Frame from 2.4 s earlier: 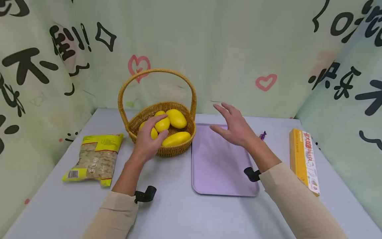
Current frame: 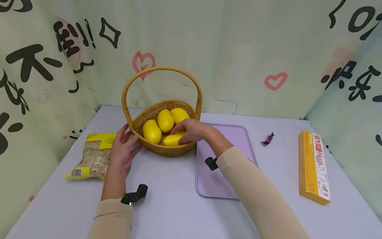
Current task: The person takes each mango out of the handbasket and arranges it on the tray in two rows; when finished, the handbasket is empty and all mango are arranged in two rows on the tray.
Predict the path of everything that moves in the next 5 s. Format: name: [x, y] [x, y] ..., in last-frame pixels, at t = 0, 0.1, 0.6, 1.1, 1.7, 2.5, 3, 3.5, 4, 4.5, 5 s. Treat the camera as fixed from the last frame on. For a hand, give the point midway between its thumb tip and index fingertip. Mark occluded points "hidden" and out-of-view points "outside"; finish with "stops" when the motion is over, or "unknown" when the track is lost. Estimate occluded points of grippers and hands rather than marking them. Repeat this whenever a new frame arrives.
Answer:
yellow mango: [175, 139] [175, 138] [177, 132] [191, 124] [218, 122] [214, 138] [214, 138] [211, 135] stops
right hand: [180, 138] [180, 137] [181, 128] [197, 120] [223, 116] [220, 128] [217, 131] [217, 129] [217, 130] [219, 126] [210, 118]

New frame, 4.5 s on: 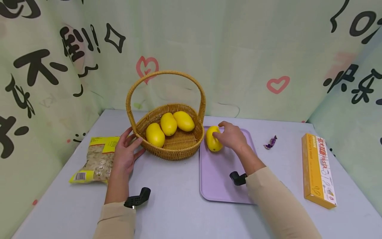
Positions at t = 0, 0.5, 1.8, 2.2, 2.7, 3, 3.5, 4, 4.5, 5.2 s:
yellow mango: [169, 123] [169, 123] [169, 123] [168, 124] [167, 124] [167, 123] [166, 125] [168, 122] [175, 119] [190, 118]
right hand: [222, 129] [213, 121] [177, 116] [171, 119] [170, 120] [169, 120] [170, 122] [173, 119] [180, 117] [195, 117]

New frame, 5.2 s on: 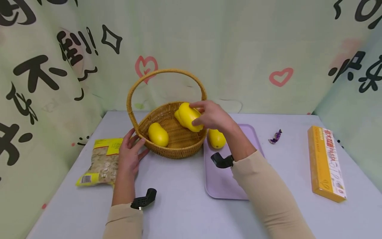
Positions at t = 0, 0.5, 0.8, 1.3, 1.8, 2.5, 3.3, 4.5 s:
yellow mango: [190, 117] [206, 122] [214, 121] [236, 125] [244, 133] [244, 137] stops
right hand: [196, 116] [211, 119] [221, 119] [240, 122] [248, 131] [247, 134] [245, 132] [212, 118]

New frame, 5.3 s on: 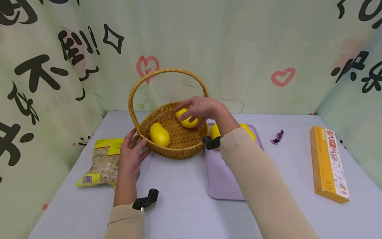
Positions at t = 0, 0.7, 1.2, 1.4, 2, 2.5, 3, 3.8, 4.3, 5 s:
yellow mango: [159, 135] [159, 135] [159, 135] [158, 135] [161, 131] [166, 125] [176, 120] [197, 130] [216, 141] [226, 166]
right hand: [183, 116] [171, 120] [164, 128] [163, 130] [166, 126] [172, 121] [182, 116] [203, 124] [222, 138] [230, 161]

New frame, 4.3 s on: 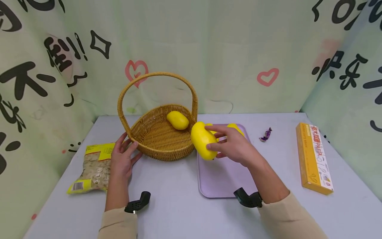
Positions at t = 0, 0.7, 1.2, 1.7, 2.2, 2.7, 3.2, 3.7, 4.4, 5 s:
yellow mango: [204, 141] [215, 165] [213, 170] [212, 167] [212, 167] [209, 166] stops
right hand: [210, 137] [220, 159] [218, 164] [220, 161] [222, 158] [216, 139] [202, 125] [184, 116] [177, 117] [175, 118]

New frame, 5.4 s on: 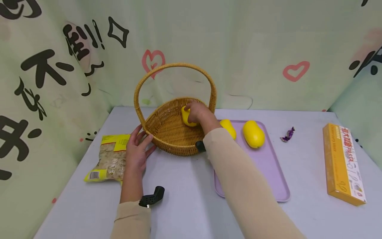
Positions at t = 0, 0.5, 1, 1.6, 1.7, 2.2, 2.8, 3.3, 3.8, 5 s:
yellow mango: [190, 116] [188, 113] [185, 109] [193, 114] [194, 114] [203, 118] [215, 124] [233, 128] [249, 142] [261, 168]
right hand: [193, 115] [191, 113] [188, 108] [196, 114] [197, 114] [207, 118] [219, 125] [237, 130] [252, 144] [265, 167]

